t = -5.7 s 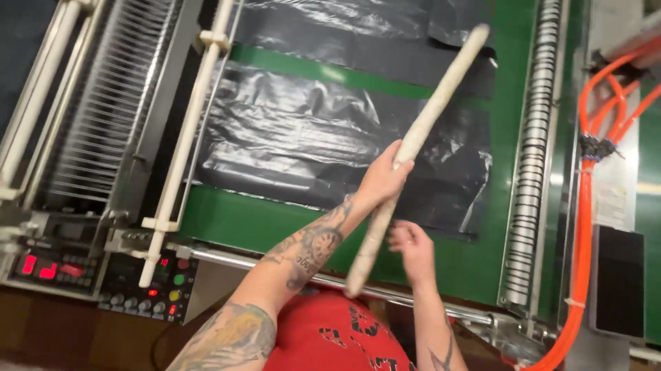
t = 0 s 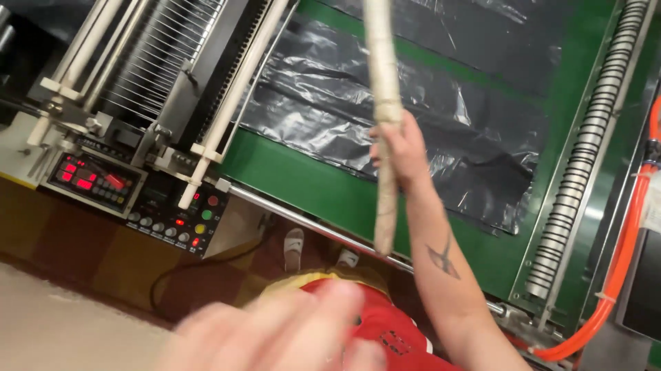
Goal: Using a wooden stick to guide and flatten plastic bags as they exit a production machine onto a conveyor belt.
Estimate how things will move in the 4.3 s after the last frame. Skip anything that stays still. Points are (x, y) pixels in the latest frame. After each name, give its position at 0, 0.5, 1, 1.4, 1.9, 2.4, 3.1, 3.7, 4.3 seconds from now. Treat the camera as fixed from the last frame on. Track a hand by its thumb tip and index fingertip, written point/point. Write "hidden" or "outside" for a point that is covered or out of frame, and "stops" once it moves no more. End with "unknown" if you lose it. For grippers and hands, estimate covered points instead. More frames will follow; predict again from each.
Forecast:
long pale wooden stick: (386, 108) (435, 114) (486, 142) (323, 116) (304, 29) (470, 131) (341, 116) (368, 65) (456, 127)
right hand: (385, 126)/(387, 110) (420, 138)/(431, 134) (444, 184)/(443, 175) (340, 262)/(341, 221) (415, 265)/(426, 266) (419, 273)/(423, 279) (415, 256)/(424, 260) (423, 267)/(426, 275) (425, 266)/(427, 279)

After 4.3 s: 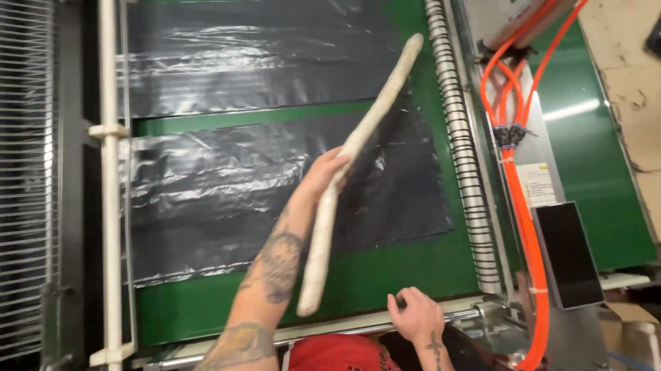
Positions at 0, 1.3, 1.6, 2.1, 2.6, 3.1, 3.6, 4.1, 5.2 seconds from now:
long pale wooden stick: (343, 165) (351, 148) (357, 158) (231, 222) (141, 177) (377, 176) (226, 209) (128, 184) (249, 220)
left hand: (351, 160)/(356, 152) (360, 165)/(342, 145) (361, 159)/(351, 140) (233, 290)/(213, 263) (172, 202)/(137, 176) (380, 183)/(366, 156) (236, 245)/(211, 211) (156, 230)/(120, 201) (257, 265)/(237, 243)
right hand: (392, 299)/(400, 308) (367, 262)/(376, 247) (374, 260)/(376, 252) (361, 253)/(370, 235) (365, 250)/(368, 238) (367, 255)/(376, 238) (385, 240)/(389, 239) (370, 253)/(376, 236) (375, 318)/(403, 323)

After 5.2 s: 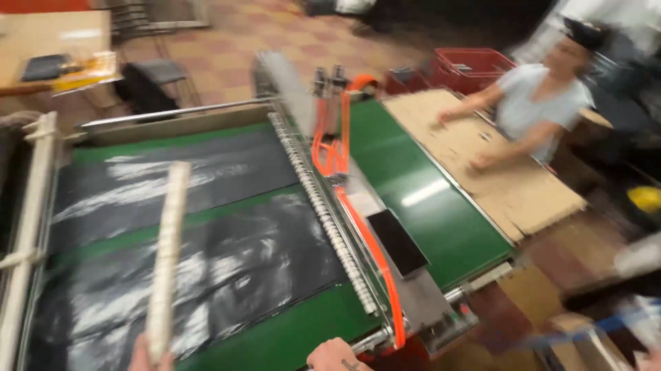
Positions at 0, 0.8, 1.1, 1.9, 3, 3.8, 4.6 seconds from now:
long pale wooden stick: (161, 304) (145, 330) (39, 305) (268, 231) (133, 328) (215, 250) (131, 308)
left hand: (170, 350)/(149, 331) outside/(146, 359) (64, 333)/(26, 318) (271, 242)/(263, 229) outside (215, 239)/(211, 233) (144, 361)/(119, 343)
right hand: (292, 365)/(323, 367) outside/(324, 369) (300, 362)/(326, 357) (295, 370)/(322, 367) (276, 313)/(284, 285) (288, 323)/(291, 297) (290, 309)/(300, 290)

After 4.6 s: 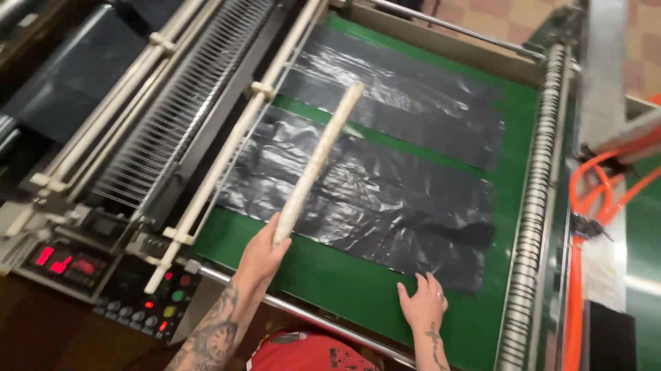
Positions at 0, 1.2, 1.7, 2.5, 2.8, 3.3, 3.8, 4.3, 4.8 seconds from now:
long pale wooden stick: (299, 194) (431, 219) (345, 240) (342, 170) (426, 201) (385, 200) (266, 185) (387, 188) (425, 195)
left hand: (288, 240)/(279, 212) (449, 215)/(443, 204) (321, 292)/(317, 264) (351, 175)/(345, 163) (426, 214)/(420, 189) (389, 213)/(394, 194) (269, 232)/(251, 203) (394, 190)/(391, 168) (423, 211)/(422, 187)
right hand: (401, 285)/(418, 276) (391, 298)/(399, 295) (396, 293)/(412, 277) (393, 300)/(405, 286) (392, 304)/(404, 290) (400, 291)/(407, 286) (395, 291)/(409, 279) (393, 297)/(404, 284) (392, 295)/(405, 289)

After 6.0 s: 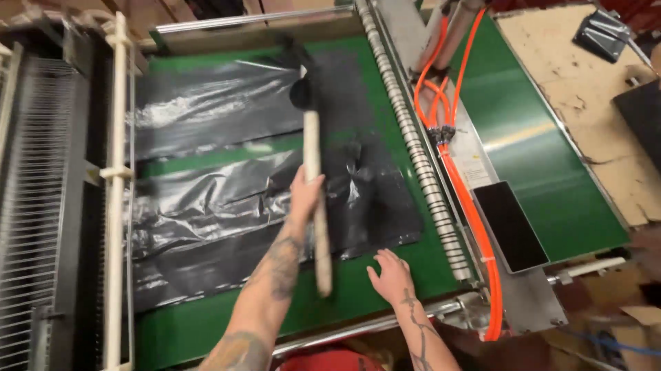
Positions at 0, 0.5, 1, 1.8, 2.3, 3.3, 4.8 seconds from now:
long pale wooden stick: (313, 191) (291, 212) (183, 270) (351, 179) (290, 250) (299, 168) (200, 186)
left hand: (321, 177)/(307, 166) (298, 222)/(287, 202) (210, 305)/(176, 291) (350, 174)/(346, 167) (288, 296)/(274, 272) (300, 160)/(296, 156) (212, 196)/(195, 180)
right hand: (369, 269)/(376, 258) (368, 262)/(374, 251) (355, 269)/(364, 250) (389, 302)/(403, 314) (381, 298)/(394, 307) (389, 294)/(403, 307) (389, 309)/(401, 311)

